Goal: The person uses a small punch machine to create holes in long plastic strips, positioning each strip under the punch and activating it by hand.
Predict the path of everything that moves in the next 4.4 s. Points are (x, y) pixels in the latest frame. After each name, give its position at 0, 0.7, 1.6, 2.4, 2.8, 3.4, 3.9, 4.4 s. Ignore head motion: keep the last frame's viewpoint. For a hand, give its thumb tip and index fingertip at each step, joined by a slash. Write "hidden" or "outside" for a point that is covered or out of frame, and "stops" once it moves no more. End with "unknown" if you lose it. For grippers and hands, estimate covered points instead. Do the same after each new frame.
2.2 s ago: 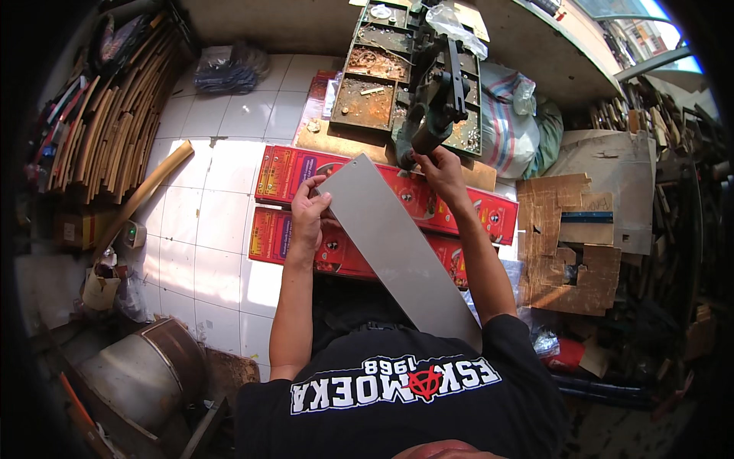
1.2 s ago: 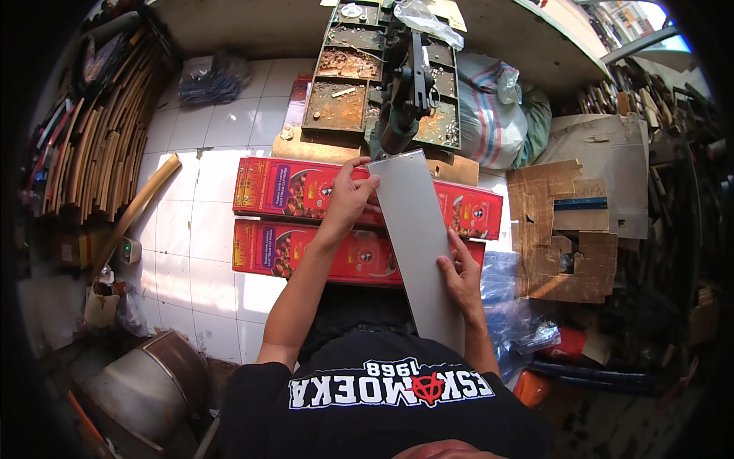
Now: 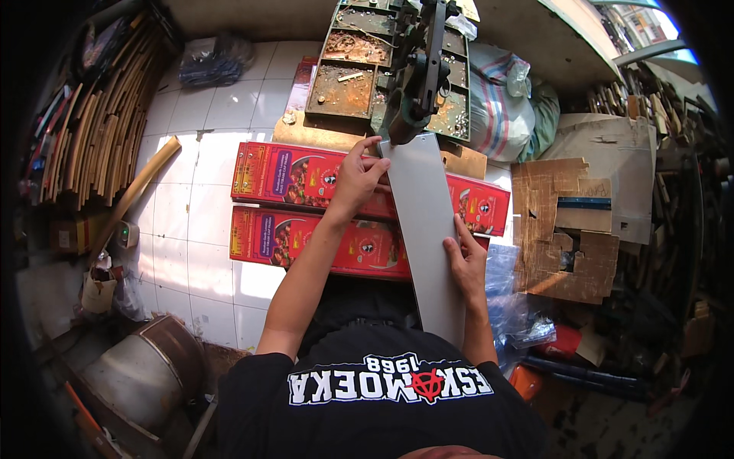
long red printed plastic strip with grey back: (428, 232) (427, 231) (428, 232) (429, 235) (431, 250) (421, 245) (418, 238) (415, 231)
left hand: (387, 161)/(381, 140) (387, 160)/(381, 140) (386, 160)/(382, 140) (387, 162)/(381, 141) (379, 192)/(373, 162) outside/(230, 429) outside outside
right hand: (447, 240)/(457, 218) (447, 240)/(457, 217) (449, 238)/(458, 216) (450, 241)/(460, 218) (472, 285)/(434, 268) (438, 312)/(443, 246) unknown

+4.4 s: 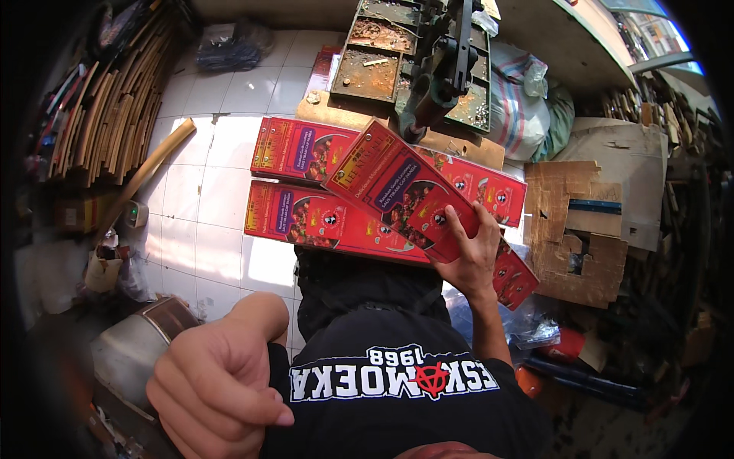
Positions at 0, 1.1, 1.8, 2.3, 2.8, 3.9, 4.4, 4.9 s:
long red printed plastic strip with grey back: (434, 215) (389, 172) (397, 170) (395, 171) (398, 167) (389, 166) stops
left hand: outside/(259, 447) (292, 189)/(274, 168) (278, 179)/(261, 152) (273, 177)/(258, 151) (331, 128)/(324, 108) (549, 391)/(565, 380) outside outside
right hand: (433, 252)/(446, 206) (460, 226)/(490, 183) (489, 227)/(516, 197) (484, 221)/(509, 194) (442, 180)/(467, 150) (399, 177)/(406, 161) (383, 203)/(382, 185) (385, 210)/(380, 184)

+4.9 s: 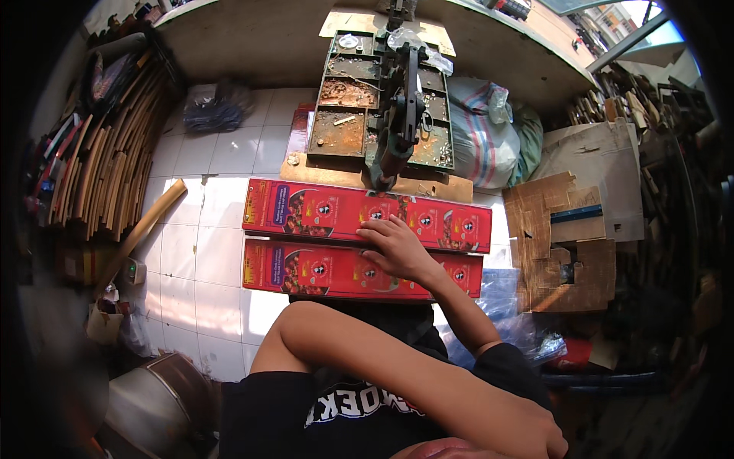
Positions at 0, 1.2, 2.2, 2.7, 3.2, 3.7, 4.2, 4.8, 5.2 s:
left hand: outside (318, 187)/(325, 191) (323, 177)/(322, 182) stops
right hand: (366, 256)/(359, 233) (430, 236)/(430, 230) (442, 156)/(444, 153) (437, 156)/(438, 154) (421, 159)/(412, 157) (411, 148)/(410, 149) (443, 152)/(437, 152) (398, 179)/(403, 185) (394, 178)/(399, 182)

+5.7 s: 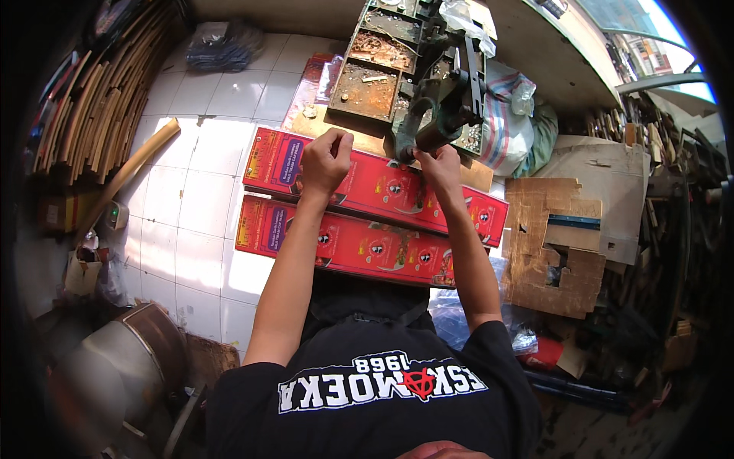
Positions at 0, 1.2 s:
right hand: (417, 149)/(420, 152) (519, 251)/(508, 258)

